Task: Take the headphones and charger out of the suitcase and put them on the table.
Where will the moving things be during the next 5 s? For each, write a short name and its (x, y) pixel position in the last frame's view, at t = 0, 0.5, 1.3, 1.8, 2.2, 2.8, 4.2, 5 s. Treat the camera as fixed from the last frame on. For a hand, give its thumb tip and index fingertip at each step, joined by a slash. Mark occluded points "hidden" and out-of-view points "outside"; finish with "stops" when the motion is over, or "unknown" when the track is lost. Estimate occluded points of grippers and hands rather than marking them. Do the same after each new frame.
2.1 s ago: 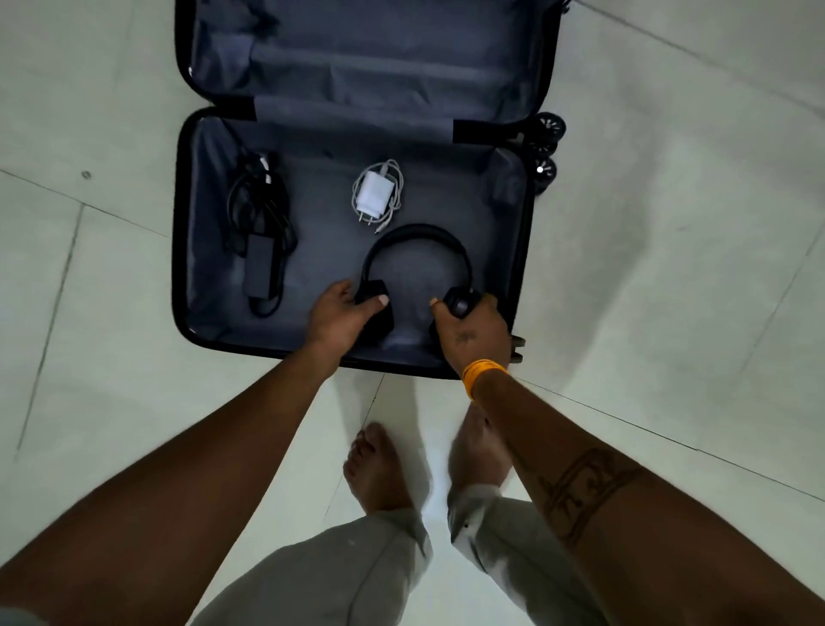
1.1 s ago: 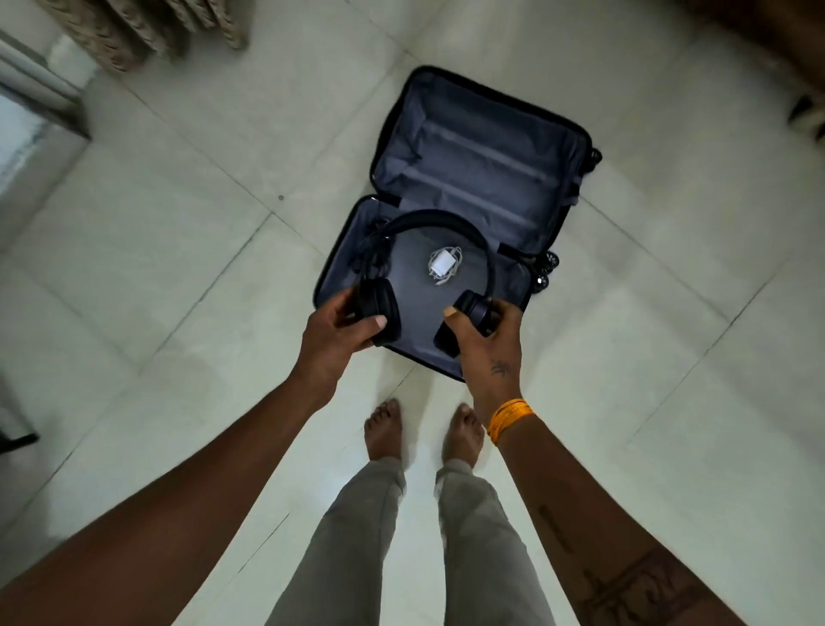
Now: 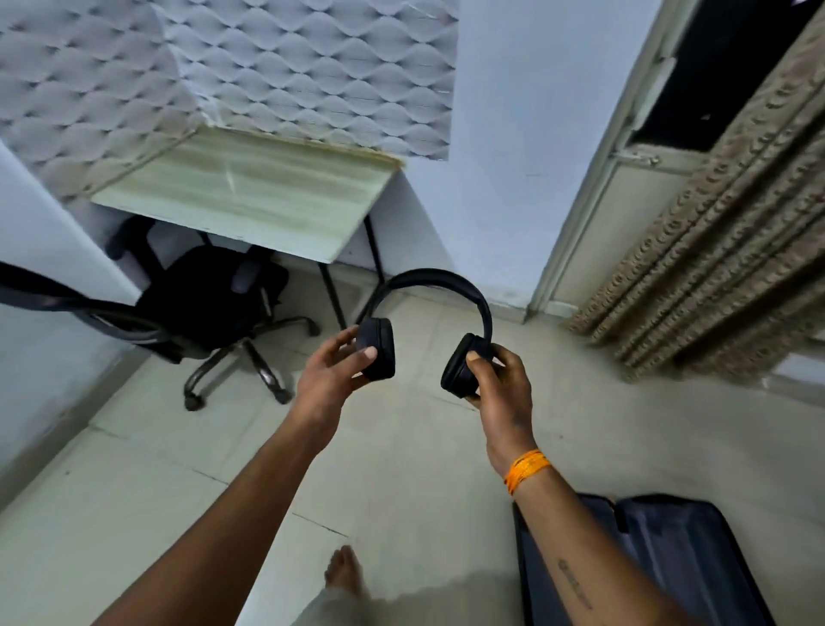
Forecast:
black over-ear headphones: (427, 279) (277, 188) (308, 135) (349, 143) (368, 150) stops
left hand: (370, 356)/(360, 332) (218, 246)/(217, 235) (268, 156)/(268, 156) (312, 159)/(313, 155) (334, 160)/(334, 159) (337, 153)/(333, 148) (533, 275)/(539, 285) (667, 488)/(665, 488)
right hand: (467, 352)/(474, 343) (301, 237)/(311, 231) (319, 161)/(324, 157) (350, 155)/(360, 159) (368, 162)/(374, 163) (377, 159)/(386, 165) (547, 337)/(543, 339) (680, 551)/(673, 546)

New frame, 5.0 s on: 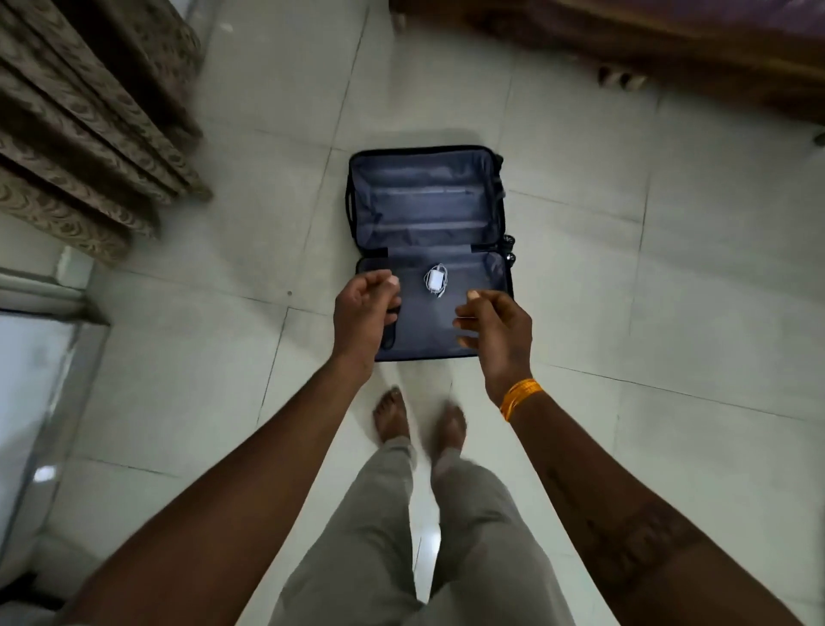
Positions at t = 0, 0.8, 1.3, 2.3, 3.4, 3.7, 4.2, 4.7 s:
black laptop charger with cable: (389, 330) (389, 330) (383, 306) (357, 278) outside hidden hidden hidden
white phone charger with cable: (436, 280) (436, 280) (434, 275) (420, 241) hidden hidden hidden hidden
left hand: (396, 282)/(392, 278) (406, 306)/(370, 291) (399, 311)/(365, 295) (373, 277)/(337, 260) unknown
right hand: (471, 296)/(466, 301) (431, 285)/(443, 287) (425, 275)/(437, 281) (428, 250)/(428, 247) unknown

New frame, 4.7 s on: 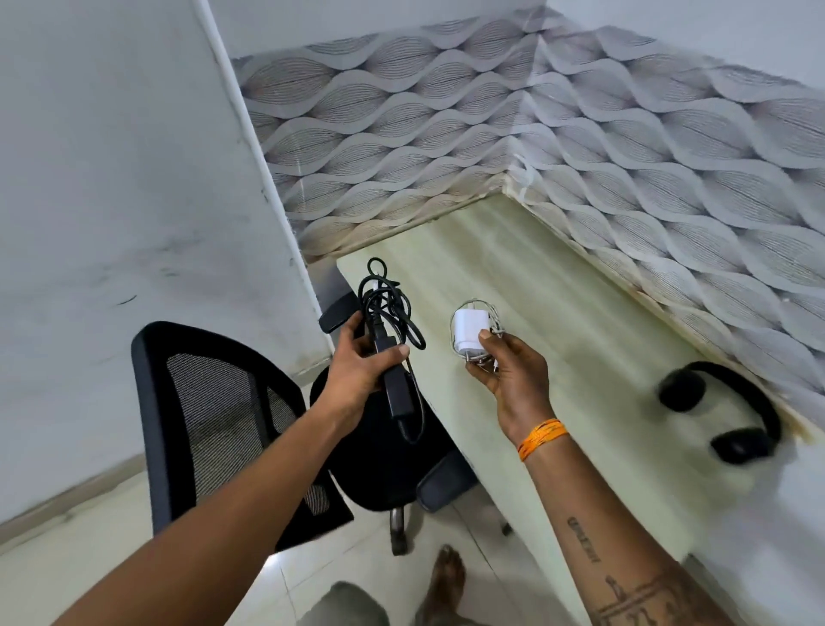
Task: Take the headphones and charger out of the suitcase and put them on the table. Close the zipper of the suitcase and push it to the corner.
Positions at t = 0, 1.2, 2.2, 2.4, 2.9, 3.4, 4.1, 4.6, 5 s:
black laptop charger with cable: (391, 343) (402, 245) (389, 251) (389, 251) (389, 251) (389, 251) (389, 251) hidden hidden
white phone charger with cable: (472, 330) (443, 248) (495, 203) (496, 206) (498, 208) (498, 208) (498, 208) hidden hidden
left hand: (408, 353)/(370, 315) (398, 260)/(394, 226) (468, 277)/(458, 235) (468, 278)/(458, 236) (468, 275)/(457, 237) (480, 257)/(480, 251) (647, 392)/(659, 394) unknown
right hand: (482, 338)/(479, 339) (448, 255)/(448, 257) (498, 211)/(502, 209) (501, 209)/(503, 210) (511, 220)/(522, 219) (533, 256)/(530, 255) (732, 494)/(713, 484) unknown

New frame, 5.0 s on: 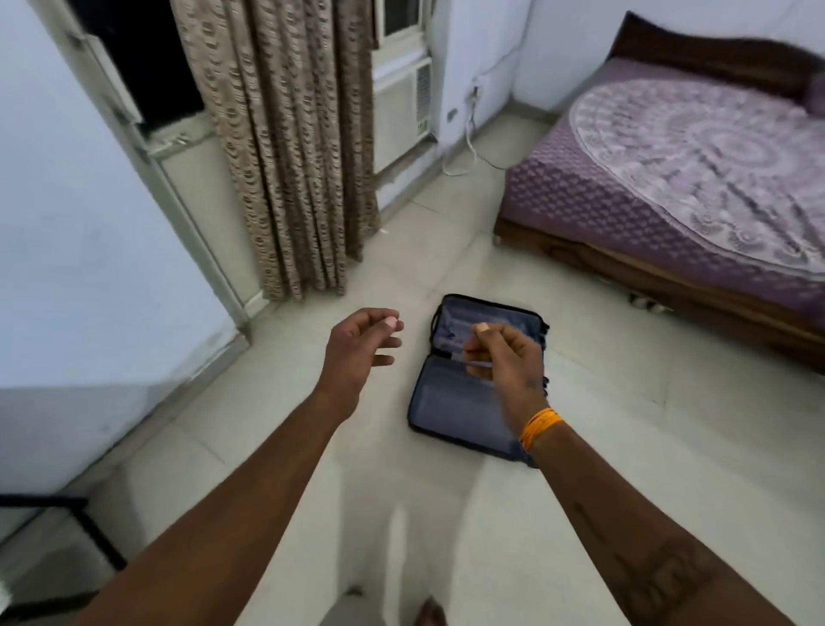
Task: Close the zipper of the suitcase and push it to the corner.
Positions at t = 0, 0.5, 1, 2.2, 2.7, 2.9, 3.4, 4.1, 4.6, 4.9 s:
dark hard-shell suitcase: (478, 374) (478, 374) (478, 374) (481, 370) (485, 356) (486, 357) (488, 366) (487, 370) (493, 350) (495, 334)
left hand: (389, 326)/(396, 320) (468, 276)/(472, 275) (479, 310)/(479, 309) (451, 321)/(444, 323) (441, 302)/(438, 308) (444, 300)/(441, 307) (447, 309)/(438, 318) (446, 317)/(443, 320) (453, 291)/(454, 296) (448, 282)/(455, 279)
right hand: (482, 330)/(472, 340) (542, 300)/(535, 307) (522, 323)/(518, 324) (530, 347)/(534, 349) (550, 327)/(551, 328) (553, 334)/(558, 331) (549, 339)/(547, 336) (540, 344)/(547, 341) (555, 320)/(548, 325) (582, 305)/(559, 310)

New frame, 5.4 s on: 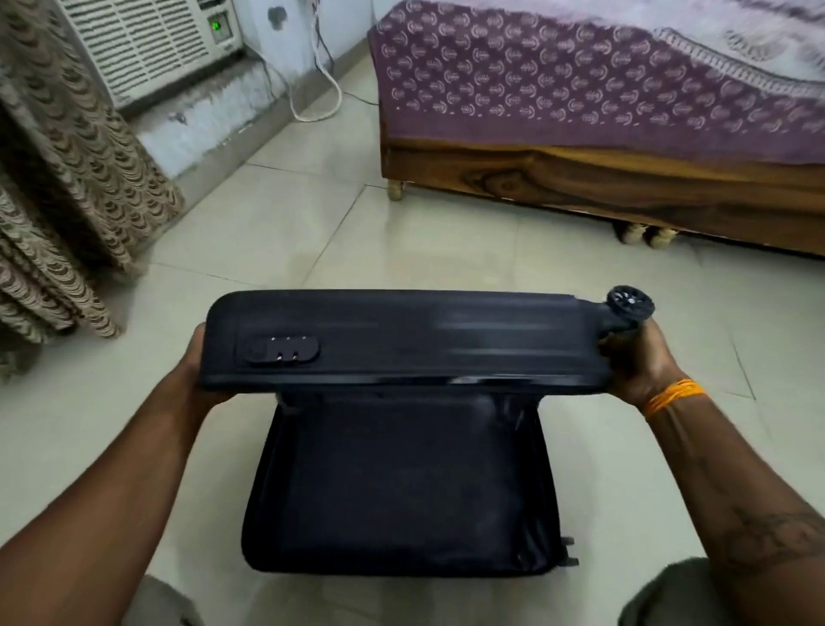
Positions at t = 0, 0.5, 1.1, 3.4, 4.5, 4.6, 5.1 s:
dark hard-shell suitcase: (406, 413) (393, 457) (387, 447) (379, 442) stops
left hand: (238, 317)/(260, 325) (276, 375)/(282, 395) (275, 386)/(268, 381) (352, 354)/(363, 353) (344, 356)/(355, 359) (330, 356)/(344, 358) (297, 370)/(303, 369)
right hand: (606, 299)/(573, 312) (564, 374)/(558, 390) (502, 420)/(508, 435) (288, 426)/(314, 372) (296, 439)/(299, 391) (299, 430)/(300, 384) (309, 416)/(305, 378)

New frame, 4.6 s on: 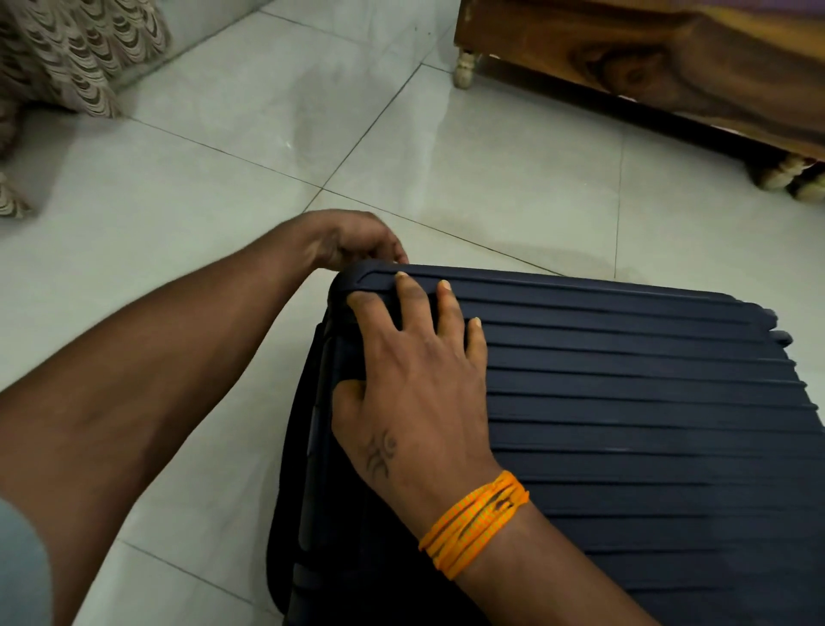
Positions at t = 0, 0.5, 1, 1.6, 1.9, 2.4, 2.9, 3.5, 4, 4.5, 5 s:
left hand: (381, 269)/(403, 275) (328, 284)/(338, 283) (322, 277)/(332, 283) (246, 301)/(264, 306) (234, 459)/(258, 459) (289, 574)/(304, 569) (344, 593)/(343, 567) (410, 525)/(409, 416) (392, 515)/(394, 408) (382, 517)/(383, 403) (299, 492)/(302, 399)
right hand: (346, 384)/(352, 298) (364, 359)/(359, 291) (306, 542)/(332, 436) (284, 362)/(286, 328) (281, 373)/(289, 350) (288, 328)/(286, 303) (293, 419)/(300, 390) (345, 548)/(354, 558) (334, 579)/(350, 586) (320, 529)/(339, 527) (477, 517)/(484, 541)

